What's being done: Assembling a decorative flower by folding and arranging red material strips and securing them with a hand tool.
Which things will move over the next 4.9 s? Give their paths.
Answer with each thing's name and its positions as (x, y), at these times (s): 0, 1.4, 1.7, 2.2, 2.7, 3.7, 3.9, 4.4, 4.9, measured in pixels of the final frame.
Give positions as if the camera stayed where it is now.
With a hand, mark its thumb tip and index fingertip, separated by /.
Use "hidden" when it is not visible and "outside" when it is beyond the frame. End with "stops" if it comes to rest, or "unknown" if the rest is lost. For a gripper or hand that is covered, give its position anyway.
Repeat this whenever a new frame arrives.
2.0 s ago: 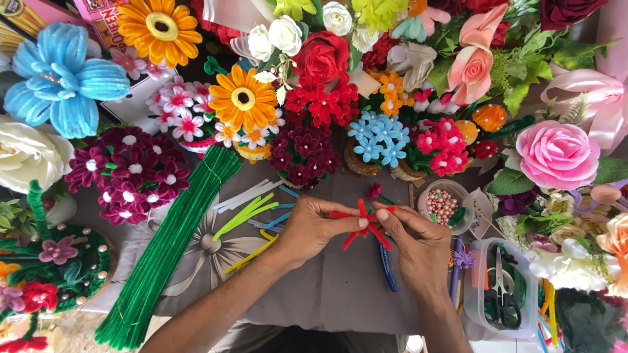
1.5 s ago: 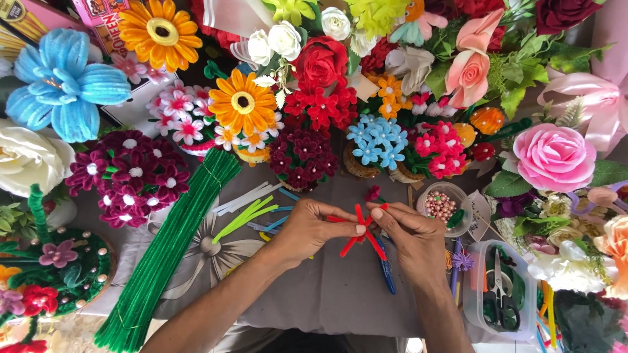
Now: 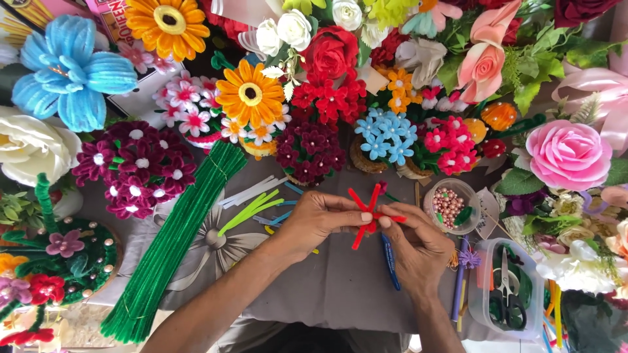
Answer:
right hand: (381, 221)/(385, 209) (383, 213)/(382, 213) (381, 213)/(379, 213) (378, 218)/(376, 212) (373, 221)/(376, 208) (373, 220)/(373, 217) (372, 220)/(373, 218) (369, 218)/(370, 218) (374, 226)/(376, 220)

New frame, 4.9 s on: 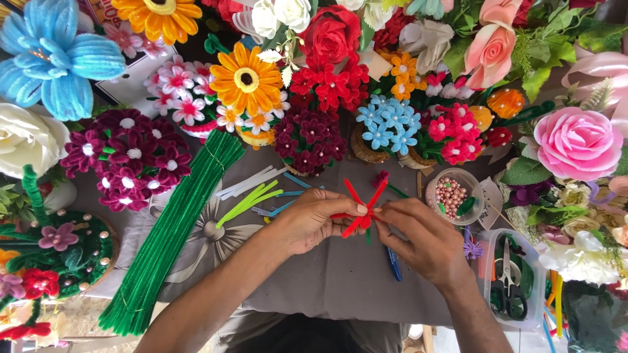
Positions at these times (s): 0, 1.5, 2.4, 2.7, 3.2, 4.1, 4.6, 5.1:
red pipe-cleaner flower: (364, 213) (366, 214) (372, 227) (371, 225) (369, 215) (369, 215) (372, 212) (373, 201)
left hand: (366, 213)/(364, 214) (372, 217)/(366, 213) (374, 226)/(372, 224) (373, 227)/(372, 226) (370, 215)/(369, 213) (371, 216)/(372, 214) (374, 216)/(374, 207) (371, 207)/(375, 197)
right hand: (375, 220)/(377, 214) (380, 220)/(374, 215) (379, 228)/(380, 239) (380, 225)/(374, 238) (384, 222)/(376, 227) (384, 223)/(372, 223) (387, 217)/(382, 207) (389, 210)/(387, 201)

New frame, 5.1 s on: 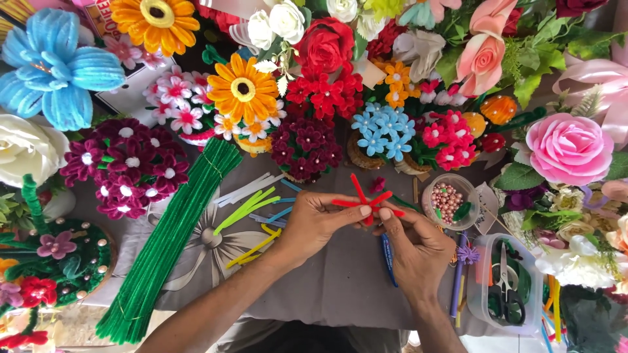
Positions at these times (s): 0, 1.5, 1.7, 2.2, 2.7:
left hand: (367, 210)/(372, 201) (369, 211)/(367, 214) stops

